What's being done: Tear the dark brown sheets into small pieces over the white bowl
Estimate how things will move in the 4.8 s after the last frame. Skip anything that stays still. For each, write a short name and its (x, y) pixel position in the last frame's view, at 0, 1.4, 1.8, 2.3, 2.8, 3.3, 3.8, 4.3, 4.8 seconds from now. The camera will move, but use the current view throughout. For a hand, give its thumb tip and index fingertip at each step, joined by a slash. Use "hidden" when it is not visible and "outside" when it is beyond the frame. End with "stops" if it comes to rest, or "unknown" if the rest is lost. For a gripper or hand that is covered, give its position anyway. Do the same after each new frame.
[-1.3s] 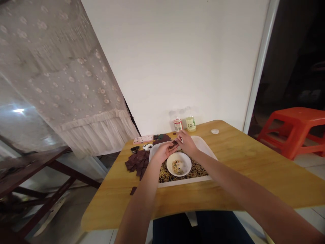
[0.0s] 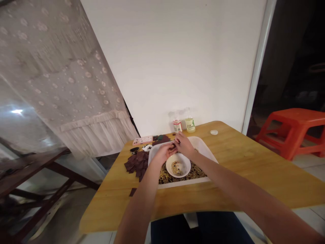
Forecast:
left hand: (174, 146)/(174, 143) (174, 146)/(173, 144) (173, 147)/(174, 142) (173, 146)/(175, 142) (173, 146)/(174, 142) (173, 147)/(173, 144) (171, 146)/(172, 142) (172, 146)/(174, 141) (168, 142)/(168, 141)

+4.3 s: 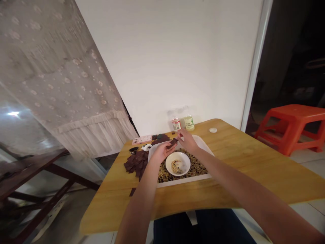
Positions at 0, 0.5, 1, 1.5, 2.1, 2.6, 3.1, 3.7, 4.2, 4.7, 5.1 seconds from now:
right hand: (178, 137)/(180, 138) (174, 142)/(175, 142) stops

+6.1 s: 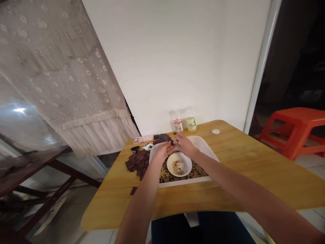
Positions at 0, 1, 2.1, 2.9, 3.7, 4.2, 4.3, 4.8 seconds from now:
left hand: (172, 142)/(171, 142) (173, 142)/(171, 142) (179, 146)/(177, 146) (180, 146)/(180, 146) (177, 142)/(175, 145) stops
right hand: (176, 142)/(175, 144) (176, 141)/(175, 143) (181, 132)/(188, 134) (183, 161)/(189, 157) (200, 166)/(191, 163) (203, 163)/(193, 160) (203, 162)/(193, 159) (194, 157)/(189, 156)

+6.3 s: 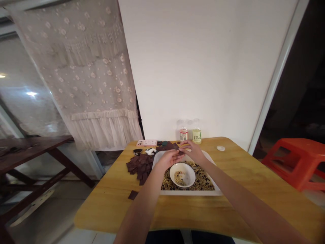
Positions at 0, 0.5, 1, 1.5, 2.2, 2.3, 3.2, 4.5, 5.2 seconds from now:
right hand: (180, 149)/(181, 145) (181, 150)/(178, 147) (182, 148)/(178, 145) (181, 149)/(180, 147) (181, 150)/(181, 150) (182, 149)/(182, 149) (183, 149)/(185, 150) stops

